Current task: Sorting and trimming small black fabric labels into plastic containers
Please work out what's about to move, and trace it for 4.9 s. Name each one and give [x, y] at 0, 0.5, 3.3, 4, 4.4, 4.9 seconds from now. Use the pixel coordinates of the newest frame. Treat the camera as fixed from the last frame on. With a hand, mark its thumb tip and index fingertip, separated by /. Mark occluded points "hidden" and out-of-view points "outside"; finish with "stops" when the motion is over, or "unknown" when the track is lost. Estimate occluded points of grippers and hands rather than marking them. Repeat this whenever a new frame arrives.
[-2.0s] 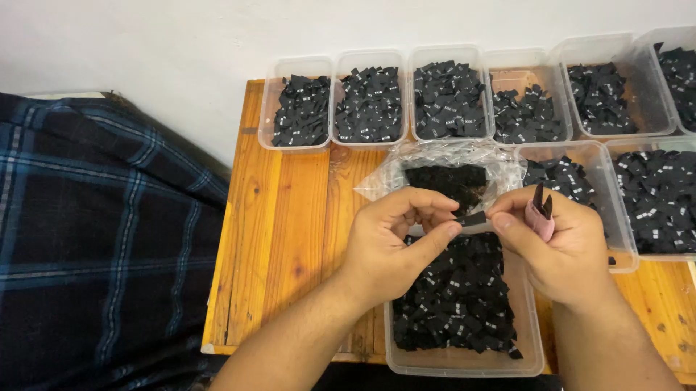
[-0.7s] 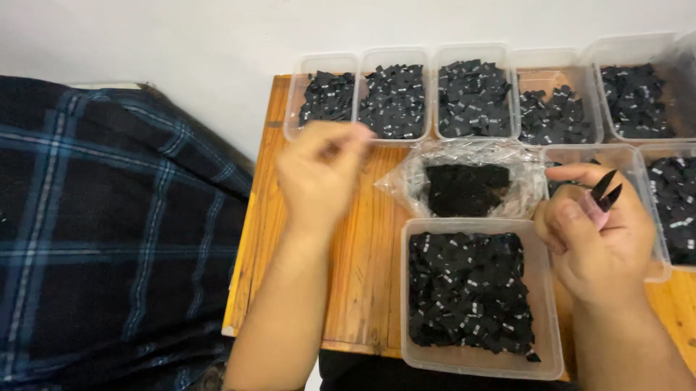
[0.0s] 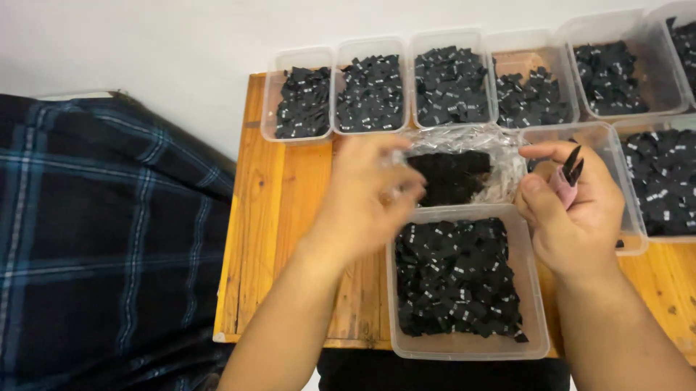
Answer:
pink thread snips with black blades: [567, 179] [569, 178] [546, 179] [549, 179] [534, 198] [523, 215]
left hand: [419, 188]/[417, 183] [446, 311]/[458, 270] unknown
right hand: [529, 174]/[527, 155] [530, 170]/[529, 154] [506, 178]/[505, 161] [509, 178]/[509, 160] [497, 203]/[488, 191] [477, 223]/[477, 215]

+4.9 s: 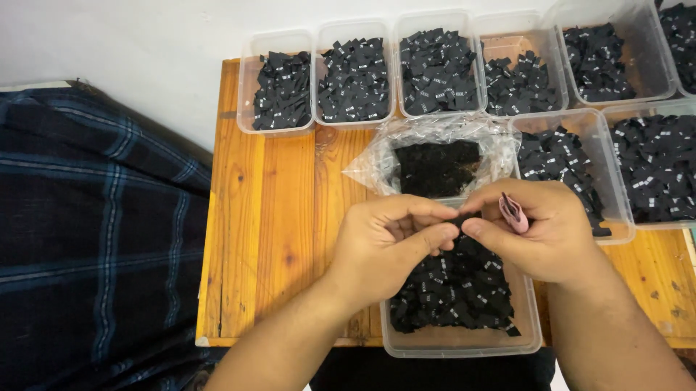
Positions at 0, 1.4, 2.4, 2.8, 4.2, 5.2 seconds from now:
small black fabric label: [459, 222] [457, 212] [456, 212] [455, 209] [455, 208] [442, 200]
left hand: [453, 232]/[455, 216] [446, 216]/[447, 215] [445, 213]/[448, 206] [445, 215]/[444, 204] [449, 212]/[452, 204] [436, 204]/[439, 207]

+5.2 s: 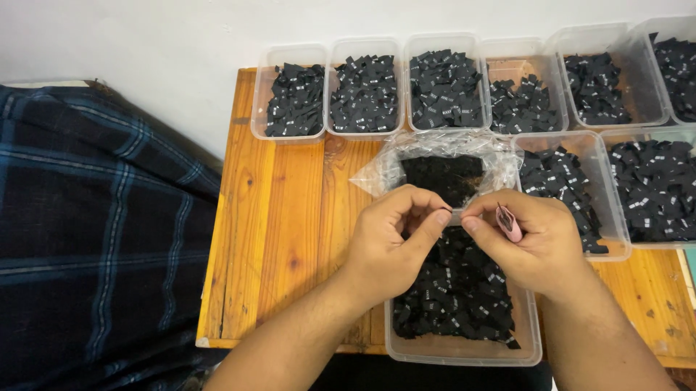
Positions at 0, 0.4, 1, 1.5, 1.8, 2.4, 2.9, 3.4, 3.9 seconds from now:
pink thread snips with black blades: [508, 222] [471, 216] [468, 218] [468, 218] [471, 215] [486, 209] [500, 226] [503, 241] [504, 242]
small black fabric label: [450, 210] [438, 203] [438, 203] [438, 203] [439, 204] [439, 202] [452, 214] stops
left hand: [445, 213]/[447, 216] [433, 206]/[439, 206] [435, 208]/[438, 209] [436, 208]/[440, 208] [434, 208]/[439, 204] [431, 207]/[433, 180] [445, 221]/[438, 210] [445, 220]/[434, 208] [442, 220]/[435, 199]
right hand: [468, 221]/[467, 217] [470, 226]/[456, 205] [465, 224]/[456, 215] [465, 224]/[458, 219] [468, 222]/[459, 209] [480, 215]/[465, 199] [467, 231]/[468, 208] [472, 233]/[458, 220] [472, 236]/[454, 215]

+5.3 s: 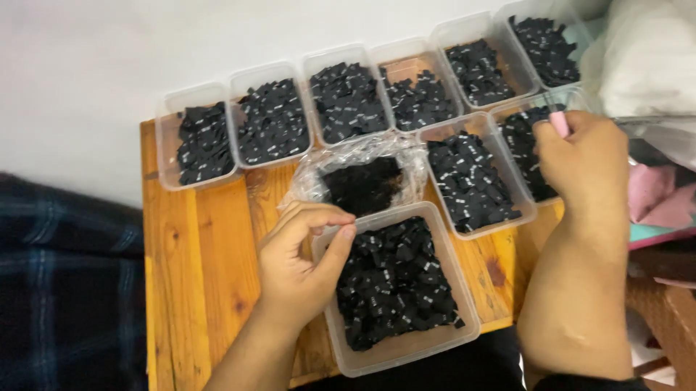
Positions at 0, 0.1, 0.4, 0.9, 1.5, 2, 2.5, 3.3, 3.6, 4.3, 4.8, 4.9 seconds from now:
pink thread snips with black blades: [557, 118] [558, 119] [479, 165] [442, 192] [433, 199] [431, 193] [429, 193] [413, 216] [390, 218] stops
small black fabric label: hidden hidden hidden hidden [349, 247] [346, 236] [345, 223] [353, 218] [350, 218] [350, 216] [355, 217] [355, 217]
left hand: [350, 225]/[349, 223] [347, 224]/[348, 223] [341, 251]/[355, 256] [346, 267]/[340, 268] [352, 250]/[342, 260] [348, 242]/[334, 244] [347, 227]/[340, 227] [350, 224]/[350, 217] [343, 225]/[348, 218] [344, 217]/[349, 210] stops
right hand: [546, 128]/[545, 149] [540, 123]/[555, 151] [454, 165]/[455, 163] [422, 191]/[418, 188] [409, 199]/[410, 196] [409, 192]/[407, 190] [407, 193]/[406, 191] [397, 235]/[382, 204] [385, 229]/[365, 205] [378, 224]/[370, 210] stops

